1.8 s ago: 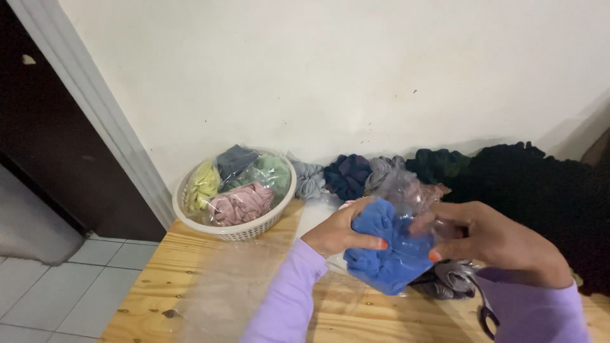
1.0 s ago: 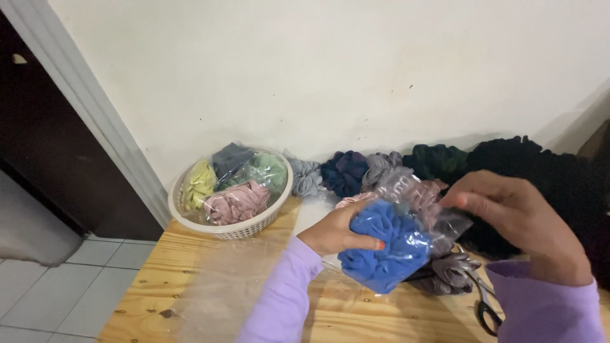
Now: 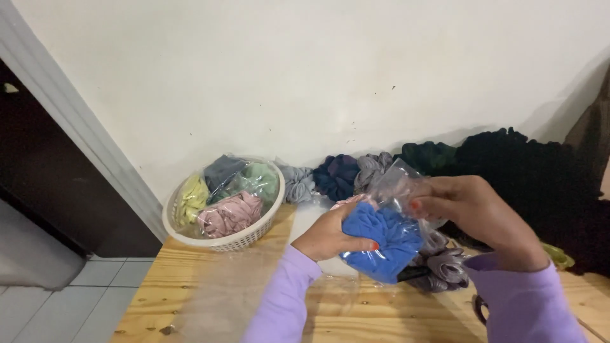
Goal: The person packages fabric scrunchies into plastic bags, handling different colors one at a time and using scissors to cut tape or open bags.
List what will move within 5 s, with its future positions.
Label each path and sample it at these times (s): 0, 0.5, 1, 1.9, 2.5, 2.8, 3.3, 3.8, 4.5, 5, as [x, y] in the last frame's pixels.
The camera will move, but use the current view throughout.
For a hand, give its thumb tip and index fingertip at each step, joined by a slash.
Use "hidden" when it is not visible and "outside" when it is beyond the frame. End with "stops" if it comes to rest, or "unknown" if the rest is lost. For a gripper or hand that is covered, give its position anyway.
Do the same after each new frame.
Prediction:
blue scrunchie in clear plastic bag: [383, 238] [385, 236] [376, 204] [357, 197] [384, 235] [388, 221] [368, 247] [374, 257] [362, 253] [366, 254]
left hand: [376, 247]/[379, 211] [381, 238]/[378, 205] [372, 209]/[365, 187] [337, 188]/[330, 174] [370, 206]/[381, 208] [357, 217]/[362, 184] [355, 230]/[350, 212] [365, 230]/[369, 223] [342, 217]/[352, 216] [337, 218]/[350, 215]
right hand: [414, 203]/[402, 192] [404, 259]/[376, 221] [403, 204]/[391, 189] [455, 154]/[449, 148] [399, 200]/[400, 194] [391, 188]/[392, 192] [372, 212]/[377, 205] [378, 202]/[381, 174] [362, 223]/[359, 221] [369, 233]/[362, 209]

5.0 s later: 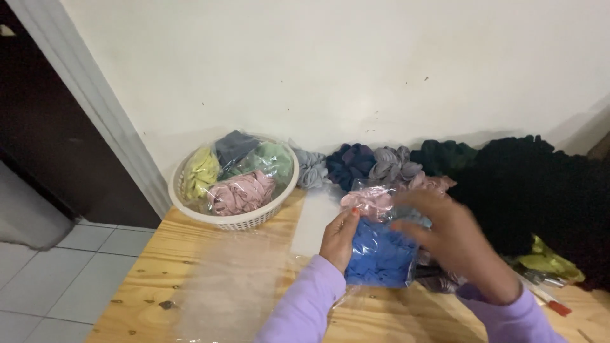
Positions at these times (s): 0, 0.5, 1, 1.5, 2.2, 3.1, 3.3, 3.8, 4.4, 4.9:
blue scrunchie in clear plastic bag: [380, 250] [382, 245] [380, 250] [386, 254] [382, 249] [381, 259] [384, 259] [396, 245] [388, 234] [364, 217]
left hand: [356, 210]/[367, 208] [344, 204]/[360, 207] [367, 221]/[367, 216] [359, 211]/[366, 213] [373, 223]/[368, 218] [349, 229]/[356, 224] [342, 241]/[340, 240] [364, 232]/[356, 207] [345, 217]/[335, 244] [332, 202]/[349, 205]
right hand: [393, 229]/[388, 203] [392, 217]/[392, 215] [392, 213]/[392, 217] [427, 190]/[419, 200] [402, 204]/[397, 196] [397, 226]/[386, 223] [401, 231]/[396, 239] [416, 220]/[411, 232] [434, 223]/[414, 214] [397, 235]/[387, 188]

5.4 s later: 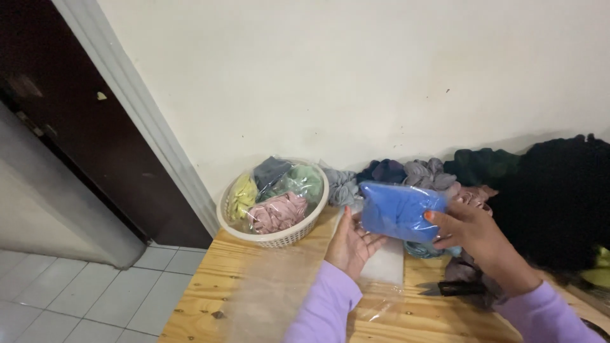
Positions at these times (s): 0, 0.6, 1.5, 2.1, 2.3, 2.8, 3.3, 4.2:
blue scrunchie in clear plastic bag: [402, 212] [383, 196] [266, 159] [266, 178] [272, 179] [276, 184] [275, 179] [268, 184]
small black thread snips: [456, 289] [456, 289] [456, 289] [456, 289] [456, 289] [456, 289] [456, 289] [437, 287]
yellow scrunchie in clear plastic bag: [240, 197] [240, 197] [239, 186] [234, 183] [238, 186] [236, 192] [237, 195] [238, 201]
left hand: [346, 207]/[368, 206] [362, 206]/[360, 193] [244, 197]/[232, 178] [267, 186]/[256, 170] [275, 193]/[264, 175] [276, 196]/[266, 179] [275, 188]/[258, 174] [382, 225]/[383, 212]
right hand: [427, 212]/[424, 216] [399, 214]/[388, 196] [267, 168]/[287, 167] [264, 185]/[284, 167] [291, 178]/[303, 157] [411, 194]/[403, 172] [514, 212]/[499, 202] [448, 300]/[444, 287]

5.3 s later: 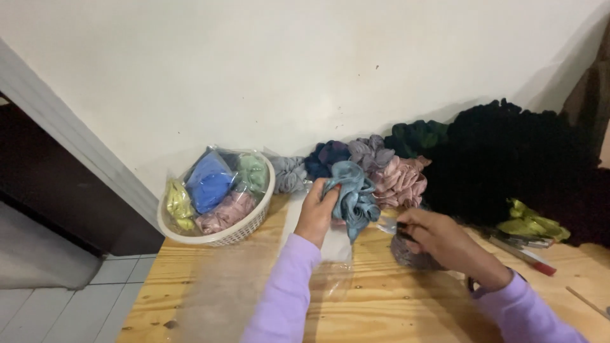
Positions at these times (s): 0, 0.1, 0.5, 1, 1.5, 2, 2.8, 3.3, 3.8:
teal satin scrunchie: [352, 197] [345, 201] [347, 190] [350, 189] [346, 193] [352, 186] [363, 195] [356, 186] [356, 182]
small black thread snips: [400, 229] [408, 224] [384, 180] [382, 200] [382, 203] [387, 205] [400, 193] [404, 194] [409, 199]
left hand: [337, 186]/[339, 184] [331, 199]/[328, 177] [357, 184]/[336, 164] [337, 194]/[340, 168] [341, 182]/[335, 172] [339, 197]/[341, 155] [356, 206]/[357, 166] [340, 205]/[341, 169] [354, 185]/[340, 195]
right hand: [411, 228]/[399, 223] [423, 224]/[402, 216] [389, 180]/[368, 181] [373, 207]/[354, 188] [374, 208]/[355, 191] [383, 209]/[362, 203] [384, 194]/[370, 182] [392, 200]/[380, 188] [403, 206]/[382, 193]

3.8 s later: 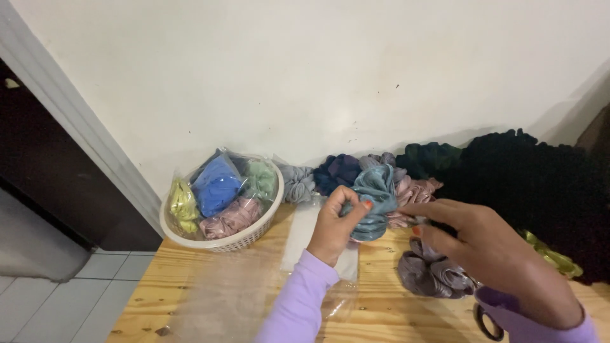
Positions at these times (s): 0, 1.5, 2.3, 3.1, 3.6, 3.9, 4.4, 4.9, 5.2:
teal satin scrunchie: [372, 200] [375, 208] [370, 211] [383, 217] [380, 219] [368, 211] [372, 207] stops
small black thread snips: [427, 222] [418, 212] [415, 219] [411, 210] [415, 210] [418, 213] [414, 218] [405, 219] [419, 218]
left hand: [368, 202]/[354, 211] [362, 206]/[359, 176] [368, 202]/[342, 211] [362, 227]/[367, 218] [384, 219]/[361, 212] [360, 208]/[355, 182] [376, 211]/[348, 214] [365, 213]/[356, 195] [367, 216]/[358, 206]
right hand: [421, 229]/[398, 214] [408, 212]/[390, 204] [406, 223]/[391, 210] [404, 209]/[387, 202] [408, 209]/[390, 203] [410, 217]/[396, 209] [410, 222]/[390, 207] [406, 222]/[385, 214] [410, 222]/[394, 214]

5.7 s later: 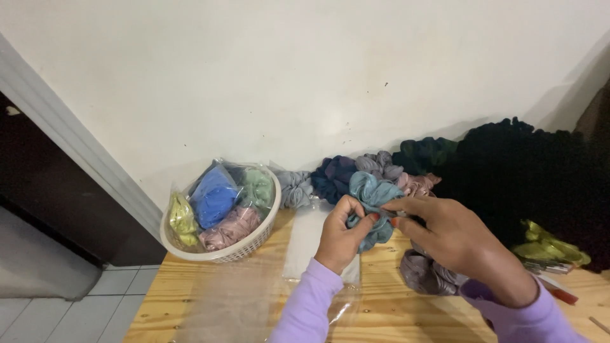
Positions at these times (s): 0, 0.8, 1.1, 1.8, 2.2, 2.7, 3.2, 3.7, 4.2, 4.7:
teal satin scrunchie: [373, 208] [372, 218] [366, 212] [384, 219] [368, 205] [356, 232] [367, 248] [356, 242] [363, 245] [352, 241]
small black thread snips: [404, 215] [408, 214] [401, 221] [420, 201] [416, 204] [407, 215] [393, 214] [380, 223] [381, 232] [377, 236]
left hand: [374, 215]/[360, 219] [362, 220]/[361, 193] [352, 202]/[349, 190] [368, 220]/[359, 189] [320, 204]/[385, 244] [344, 215]/[342, 211] [371, 231]/[363, 227] [347, 212]/[346, 216] [347, 228]/[356, 222] [341, 224]/[338, 210]
right hand: [397, 219]/[383, 208] [402, 214]/[385, 207] [395, 226]/[380, 214] [406, 208]/[400, 202] [400, 215]/[395, 195] [391, 230]/[383, 207] [375, 222]/[379, 214] [372, 228]/[359, 217] [371, 237]/[363, 230] [364, 242]/[353, 235]

